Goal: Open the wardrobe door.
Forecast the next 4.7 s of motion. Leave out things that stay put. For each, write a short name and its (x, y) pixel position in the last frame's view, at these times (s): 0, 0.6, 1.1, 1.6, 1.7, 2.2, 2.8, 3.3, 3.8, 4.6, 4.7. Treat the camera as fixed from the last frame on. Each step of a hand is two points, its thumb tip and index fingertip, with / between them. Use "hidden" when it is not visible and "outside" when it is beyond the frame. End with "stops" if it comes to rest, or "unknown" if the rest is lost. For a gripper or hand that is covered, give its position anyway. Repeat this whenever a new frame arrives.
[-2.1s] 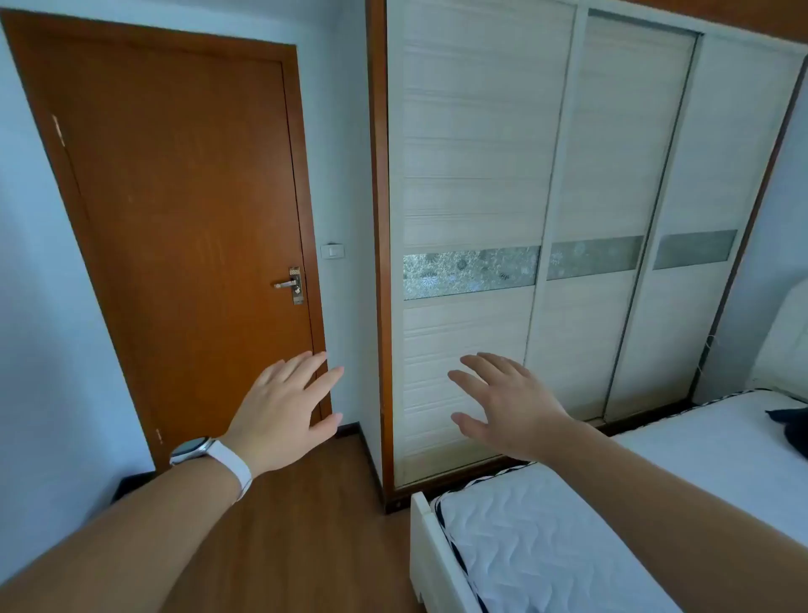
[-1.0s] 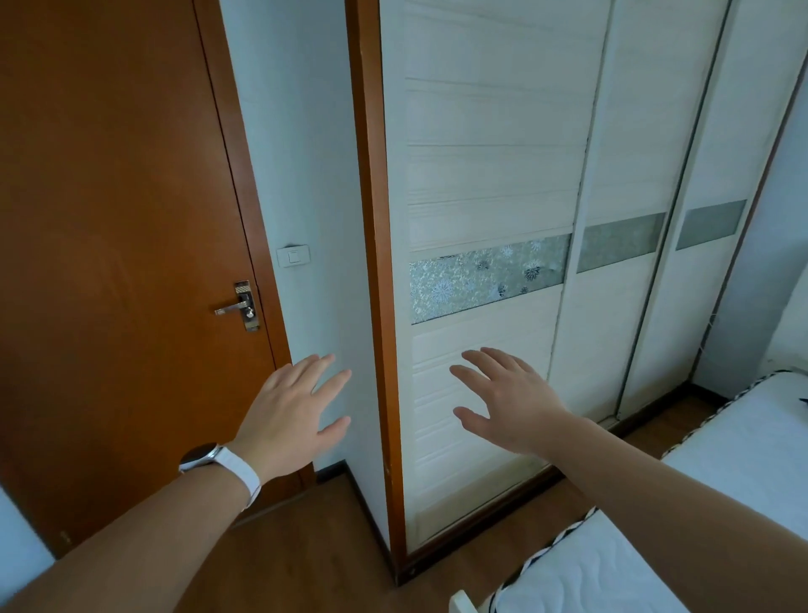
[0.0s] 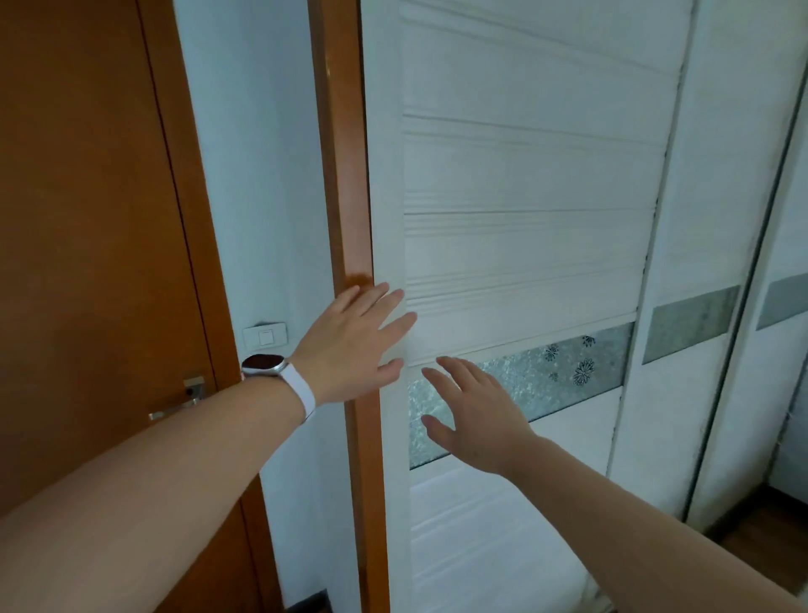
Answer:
white sliding wardrobe door: (530, 382) (527, 386) (533, 386) (558, 378) (561, 378) (584, 369) (625, 354) (656, 343) (670, 335) (687, 326) (690, 323)
left hand: (397, 361)/(403, 317) (388, 322)/(394, 285) (397, 328)/(413, 280) (426, 321)/(452, 266) (431, 319)/(458, 263) (475, 313)/(501, 258) (537, 299)/(556, 254) (582, 293)/(599, 258) (605, 291)/(617, 242) (629, 287)/(644, 242) (631, 287)/(646, 244)
right hand: (426, 416)/(428, 371) (381, 370)/(396, 325) (389, 365)/(409, 321) (423, 362)/(440, 317) (428, 360)/(445, 317) (465, 349)/(485, 310) (527, 328)/(546, 297) (569, 316)/(590, 288) (588, 314)/(608, 285) (613, 307)/(634, 282) (616, 306)/(637, 281)

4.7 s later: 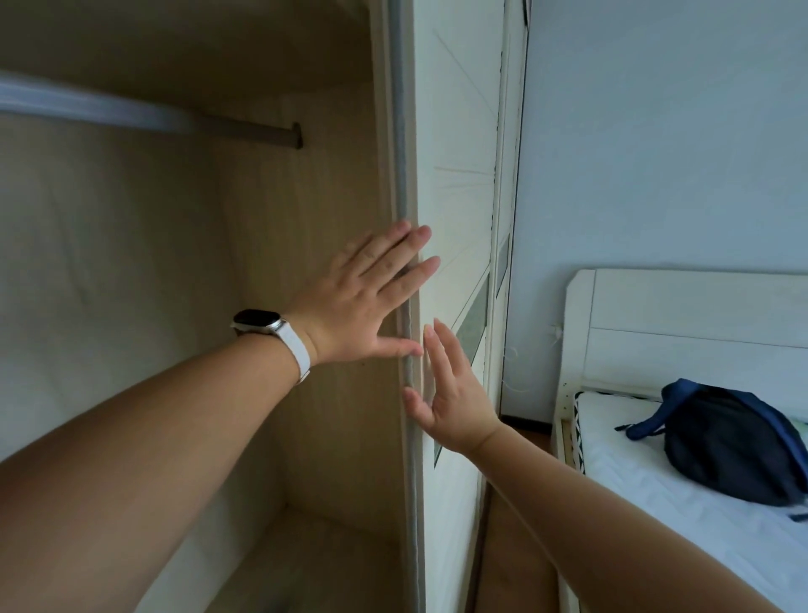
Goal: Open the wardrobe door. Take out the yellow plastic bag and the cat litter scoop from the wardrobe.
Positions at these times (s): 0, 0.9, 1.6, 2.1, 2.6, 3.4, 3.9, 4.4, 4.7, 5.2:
white sliding wardrobe door: (467, 335) outside stops
left hand: (422, 342)/(430, 249) (312, 434)/(316, 373) outside outside outside outside outside outside outside outside
right hand: (402, 380)/(424, 321) (386, 436)/(386, 390) (276, 578)/(279, 536) outside outside outside outside outside outside outside

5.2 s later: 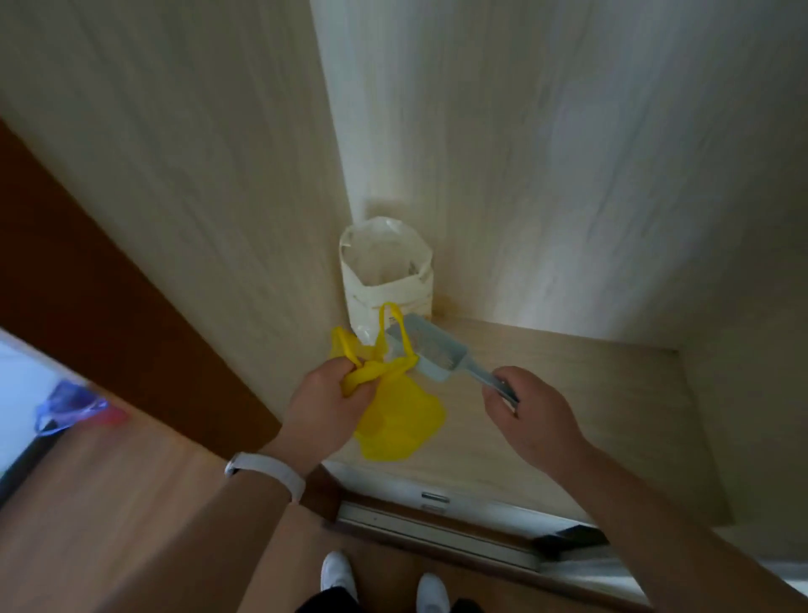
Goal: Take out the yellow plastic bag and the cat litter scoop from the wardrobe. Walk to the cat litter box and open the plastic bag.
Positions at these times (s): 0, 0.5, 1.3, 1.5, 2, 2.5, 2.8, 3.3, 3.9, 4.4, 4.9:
yellow plastic bag: (391, 404) (128, 607) outside outside outside outside outside outside hidden hidden hidden
gray-blue slotted litter scoop: (442, 353) (202, 523) outside outside outside outside outside hidden hidden hidden hidden
left hand: (373, 377)/(365, 386) (88, 582)/(98, 563) outside outside outside outside outside unknown
right hand: (484, 387)/(486, 390) (293, 501)/(301, 494) outside/(19, 494) outside outside outside outside outside unknown

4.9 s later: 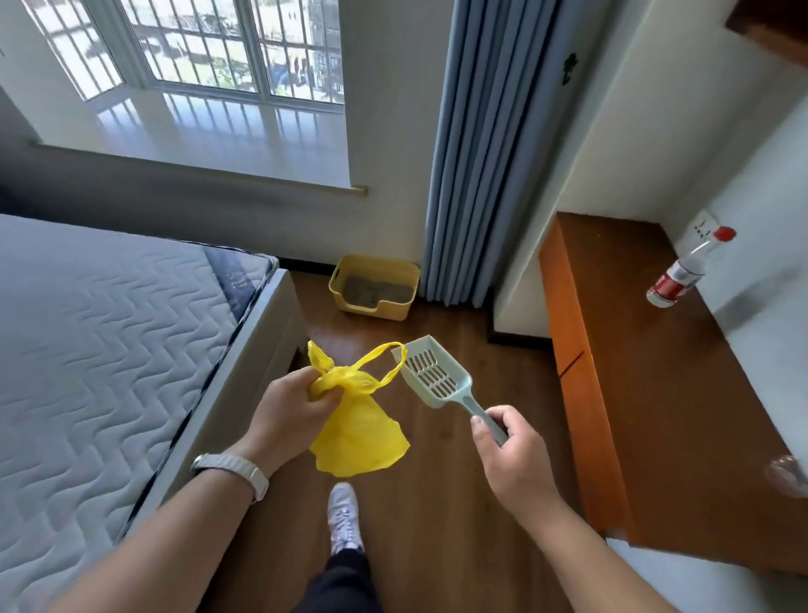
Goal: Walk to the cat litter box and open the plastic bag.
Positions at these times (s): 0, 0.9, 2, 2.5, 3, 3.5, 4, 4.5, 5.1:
yellow plastic bag: (357, 423) (300, 226) (341, 190) (345, 250) (350, 297) (348, 305) (346, 303) (359, 300) (364, 294)
gray-blue slotted litter scoop: (441, 378) (353, 184) (385, 163) (375, 225) (364, 280) (364, 293) (362, 295) (365, 285) (365, 285)
left hand: (337, 387)/(316, 404) (286, 204)/(277, 213) (332, 177)/(323, 182) (338, 240)/(331, 244) (344, 289)/(340, 292) (342, 296)/(340, 297) (341, 295)/(340, 295) (354, 290)/(353, 291) (363, 285)/(356, 285)
right hand: (471, 421)/(473, 428) (385, 224)/(388, 228) (402, 193)/(405, 196) (388, 246)/(390, 249) (375, 292)/(379, 296) (371, 301)/(376, 301) (370, 308)/(374, 305) (371, 288)/(371, 286) (371, 287)/(370, 289)

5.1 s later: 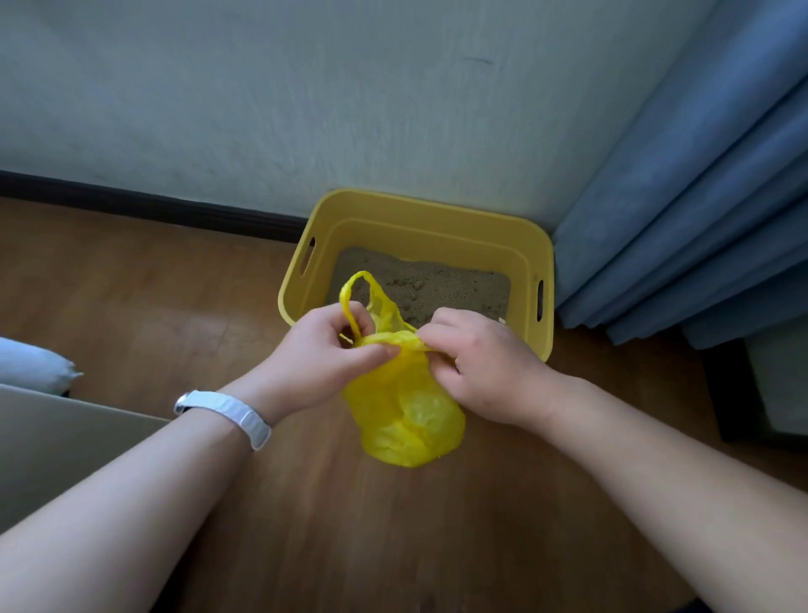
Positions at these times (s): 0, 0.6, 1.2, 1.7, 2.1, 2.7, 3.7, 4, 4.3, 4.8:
yellow plastic bag: (401, 394) (402, 364) (426, 410) (391, 336) (383, 334) (400, 332) (437, 372) (443, 355) (473, 363) (481, 317)
left hand: (397, 350)/(366, 349) (346, 293)/(321, 216) (391, 346)/(415, 295) (348, 309)/(344, 337) (356, 307)/(324, 320) (365, 290)/(335, 304) (354, 326)/(368, 324) (364, 315)/(377, 309) (424, 335)/(415, 327) (416, 297)/(436, 273)
right hand: (432, 356)/(427, 357) (459, 343)/(441, 344) (453, 354)/(447, 361) (508, 325)/(482, 332) (416, 340)/(416, 300) (500, 321)/(494, 319) (485, 330)/(480, 329) (474, 335)/(495, 337) (512, 329)/(515, 331) (528, 286)/(531, 294)

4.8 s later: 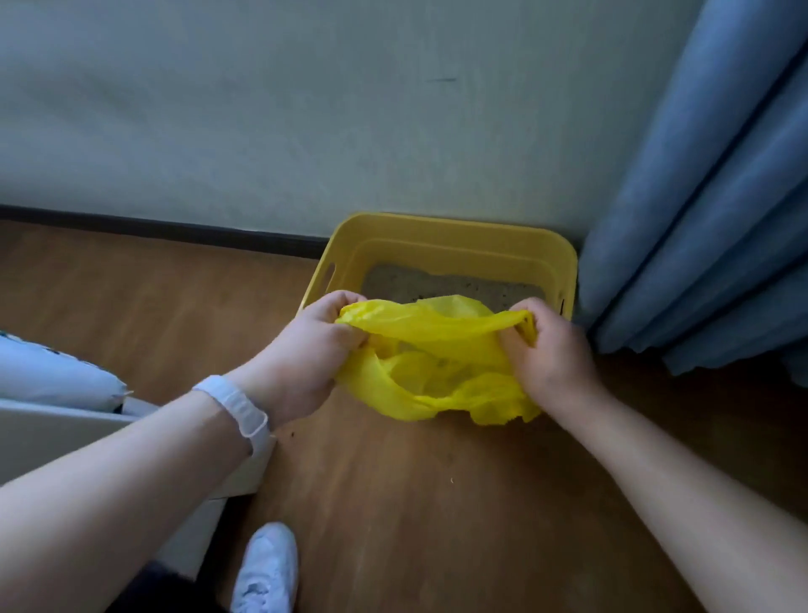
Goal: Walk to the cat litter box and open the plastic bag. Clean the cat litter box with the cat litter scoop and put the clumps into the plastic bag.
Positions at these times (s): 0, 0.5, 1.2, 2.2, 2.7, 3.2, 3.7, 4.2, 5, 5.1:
yellow plastic bag: (436, 359) (399, 363) (386, 365) (342, 339) (351, 347) (324, 402) (334, 404) (337, 400) (354, 403) (353, 402)
gray-blue slotted litter scoop: (465, 377) (465, 377) (465, 377) (465, 377) (465, 377) (465, 377) (454, 370) (458, 372) (506, 346) (510, 349)
left hand: (363, 340)/(376, 318) (353, 333)/(331, 327) (340, 343)/(337, 326) (323, 302)/(321, 318) (309, 293)/(304, 310) (313, 340)/(311, 340) (323, 328)/(337, 318) (328, 350)/(323, 345) (343, 352)/(321, 346) (343, 352)/(323, 346)
right hand: (500, 322)/(504, 331) (471, 343)/(474, 360) (436, 357)/(429, 377) (360, 396)/(367, 397) (338, 416)/(345, 412) (312, 422)/(329, 408) (404, 373)/(422, 365) (409, 381)/(423, 376) (472, 345)/(483, 347) (479, 348)/(489, 349)

